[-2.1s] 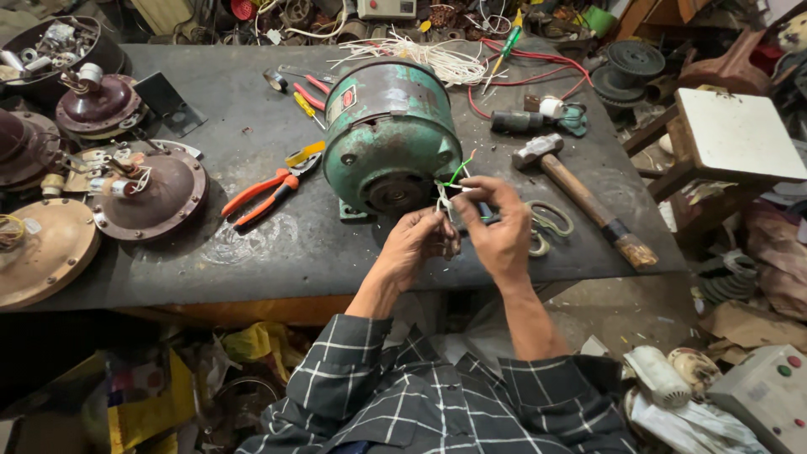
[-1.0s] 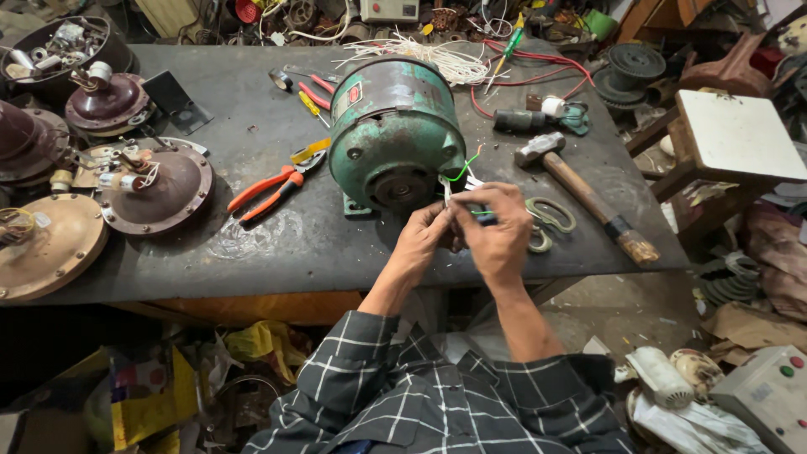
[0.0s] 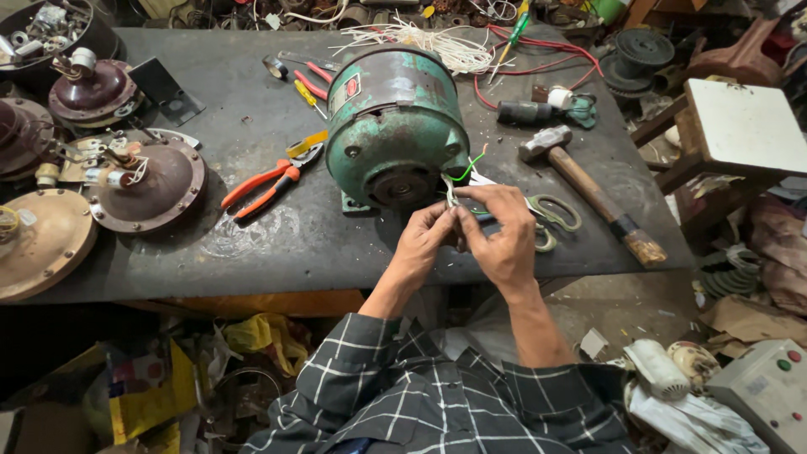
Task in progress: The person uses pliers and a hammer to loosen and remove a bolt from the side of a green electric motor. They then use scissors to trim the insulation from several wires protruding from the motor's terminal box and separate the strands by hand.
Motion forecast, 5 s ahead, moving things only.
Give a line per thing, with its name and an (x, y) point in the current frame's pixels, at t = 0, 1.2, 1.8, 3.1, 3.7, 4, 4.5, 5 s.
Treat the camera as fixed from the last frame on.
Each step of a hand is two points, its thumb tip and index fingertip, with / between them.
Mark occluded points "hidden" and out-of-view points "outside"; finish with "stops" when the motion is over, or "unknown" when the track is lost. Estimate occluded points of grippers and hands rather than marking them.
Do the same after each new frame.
bunch of white and green motor lead wires: (450, 193) (451, 194) (448, 191) (436, 194) stops
left hand: (453, 210)/(465, 223) (446, 198)/(455, 217) (450, 206)/(432, 205) (412, 208)/(397, 196) (419, 218)/(423, 208) (415, 216)/(418, 204) (425, 219)/(421, 192) (423, 229)/(395, 174)
right hand: (462, 209)/(463, 190) (470, 203)/(478, 187) (456, 212)/(469, 192) (450, 195)/(439, 185) (447, 196)/(442, 187) (446, 194)/(440, 189) stops

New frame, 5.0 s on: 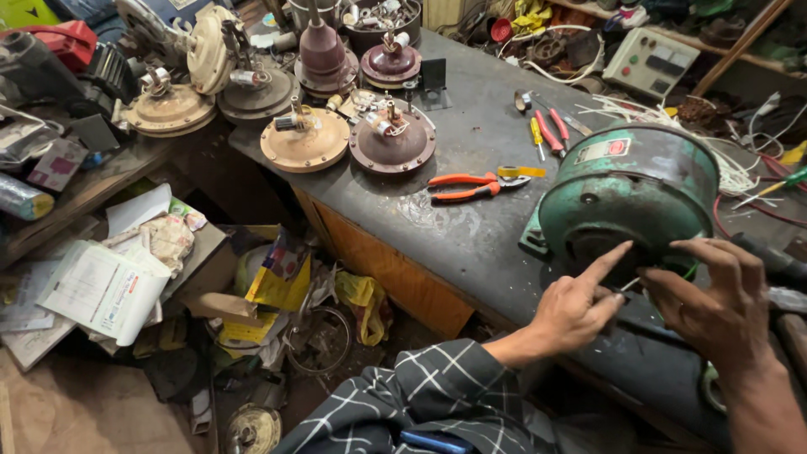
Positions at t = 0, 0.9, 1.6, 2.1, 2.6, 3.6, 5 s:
green-handled scissors: (712, 382) (712, 382) (712, 382) (712, 382) (712, 382) (777, 410) (705, 418)
bunch of white and green motor lead wires: (636, 280) (655, 285) (663, 283) (657, 289) stops
left hand: (620, 300)/(624, 238) (630, 306)/(635, 294) (627, 275)/(651, 293) (633, 307)/(649, 330) (619, 302)/(635, 330) (626, 396)/(640, 400) (616, 356)/(640, 329)
right hand: (652, 283)/(650, 272) (692, 288)/(706, 279) (695, 306)/(710, 307) (682, 303)/(701, 307) (715, 322)/(732, 329) outside/(800, 453) (689, 445)/(716, 420)

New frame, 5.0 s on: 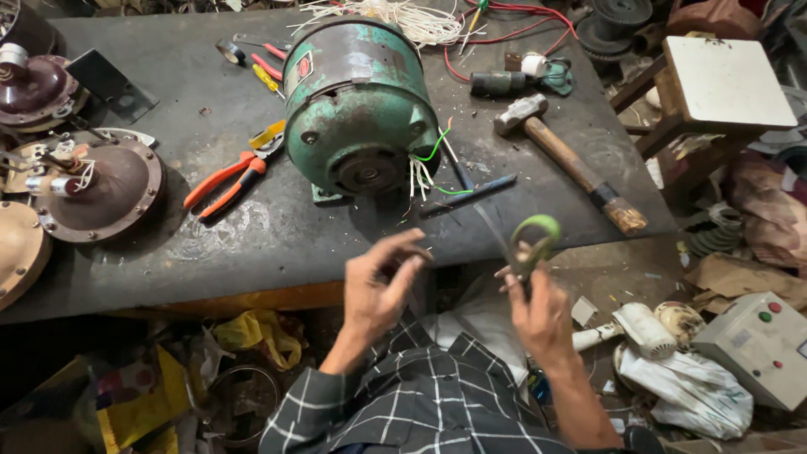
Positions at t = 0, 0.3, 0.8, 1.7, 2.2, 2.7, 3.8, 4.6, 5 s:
green-handled scissors: (514, 246) (516, 230) (454, 184) (473, 173) (496, 213) (447, 168) (472, 214) (489, 226) (467, 215)
bunch of white and green motor lead wires: (420, 177) (420, 177) (423, 168) (428, 169) (431, 170) (427, 171) (434, 165) stops
left hand: (420, 263)/(420, 229) (400, 206)/(384, 158) (420, 189)/(402, 130) (420, 177)/(387, 113) (421, 176)/(383, 112) (422, 179)/(382, 115) (431, 170)/(370, 103) (430, 175)/(372, 110) (431, 176)/(374, 111)
right hand: (512, 278)/(515, 247) (505, 238)/(546, 202) (423, 196)/(461, 146) (441, 199)/(480, 138) (469, 198)/(483, 159) (432, 192)/(451, 137) (471, 201)/(465, 172) (484, 187)/(481, 158) (456, 190)/(450, 170)

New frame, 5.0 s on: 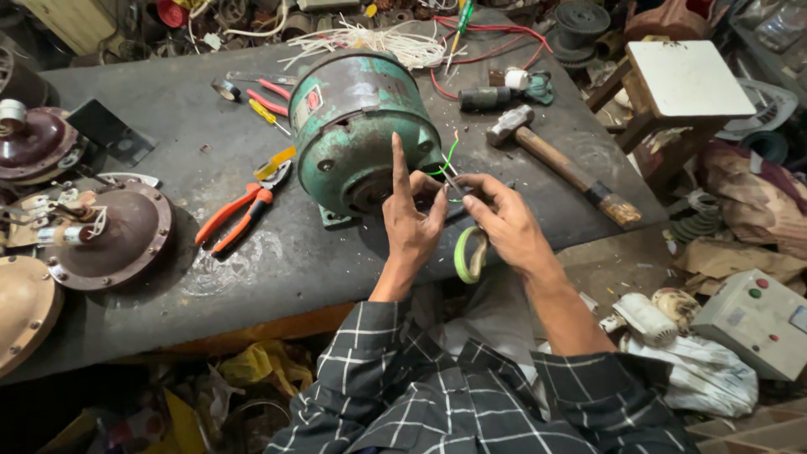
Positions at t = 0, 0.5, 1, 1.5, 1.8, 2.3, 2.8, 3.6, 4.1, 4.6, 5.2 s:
green-handled scissors: (479, 224) (569, 218) (544, 161) (472, 168) (477, 173) (471, 173) (531, 184) (545, 188) (491, 186) (489, 190) (559, 181)
left hand: (443, 191)/(388, 136) (443, 191)/(398, 130) (440, 190)/(424, 138) (442, 191)/(422, 134) (442, 194)/(414, 130) (438, 196)/(409, 127) (437, 194)/(399, 128) (438, 192)/(399, 127) (444, 192)/(412, 127) (438, 194)/(387, 134) (439, 192)/(391, 134)
right hand: (467, 202)/(458, 184) (560, 189)/(554, 171) (526, 178)/(526, 141) (459, 185)/(464, 139) (474, 202)/(469, 153) (466, 190)/(456, 146) (509, 192)/(512, 162) (503, 212)/(523, 147) (456, 200)/(505, 166) (453, 200)/(504, 146) (631, 171)/(551, 140)

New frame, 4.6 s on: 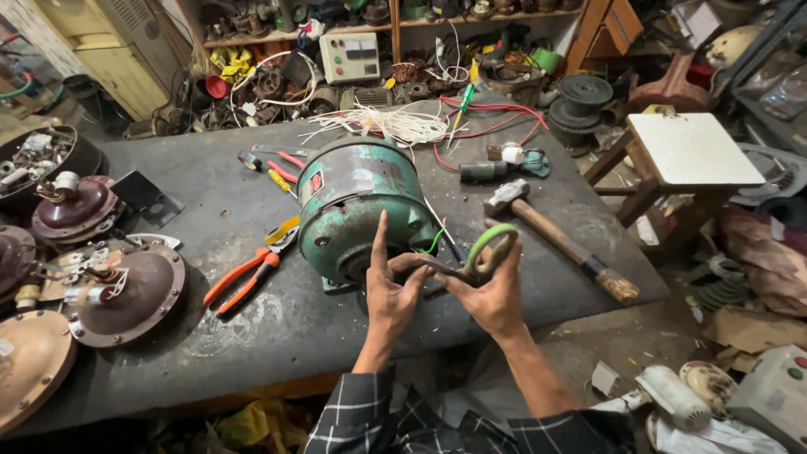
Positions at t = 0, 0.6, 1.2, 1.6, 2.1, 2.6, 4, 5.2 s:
green-handled scissors: (474, 267) (535, 265) (500, 265) (477, 281) (486, 271) (472, 304) (503, 306) (509, 291)
left hand: (427, 269)/(379, 214) (427, 267)/(383, 214) (425, 265)/(381, 214) (425, 266)/(380, 215) (426, 269)/(377, 216) (426, 274)/(380, 216) (427, 275)/(384, 218) (429, 276)/(407, 218)
right hand: (440, 276)/(488, 227) (599, 263)/(529, 225) (463, 279)/(441, 265) (447, 270)/(435, 252) (487, 233)/(484, 220) (447, 281)/(436, 256) (486, 270)/(478, 241) (519, 316)/(484, 256)

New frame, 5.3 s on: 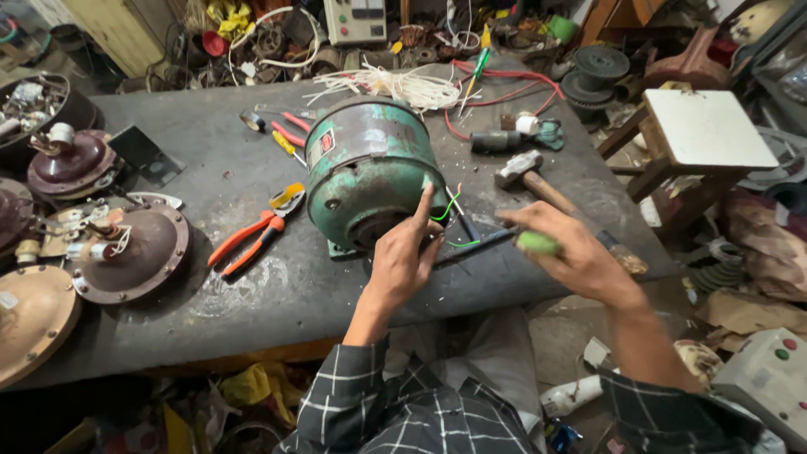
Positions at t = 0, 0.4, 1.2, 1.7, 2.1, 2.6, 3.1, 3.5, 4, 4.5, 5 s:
green-handled scissors: (532, 240) (489, 203) (537, 202) (511, 195) (479, 221) (523, 232) (466, 225) (543, 222) (480, 231) (511, 277) (470, 227)
left hand: (441, 241)/(426, 186) (436, 240)/(427, 186) (440, 234)/(427, 177) (440, 239)/(434, 183) (440, 242)/(435, 185) (438, 244)/(431, 177) (438, 246)/(428, 177) (438, 243)/(418, 178) (439, 242)/(406, 183) (435, 238)/(396, 184) (430, 243)/(397, 187)
right hand: (522, 253)/(503, 207) (467, 225)/(499, 167) (503, 219)/(561, 150) (476, 219)/(519, 154) (461, 241)/(473, 188) (504, 249)/(507, 208) (461, 246)/(450, 216) (503, 250)/(546, 187) (446, 244)/(495, 195) (481, 285)/(516, 231) (453, 246)/(477, 190)

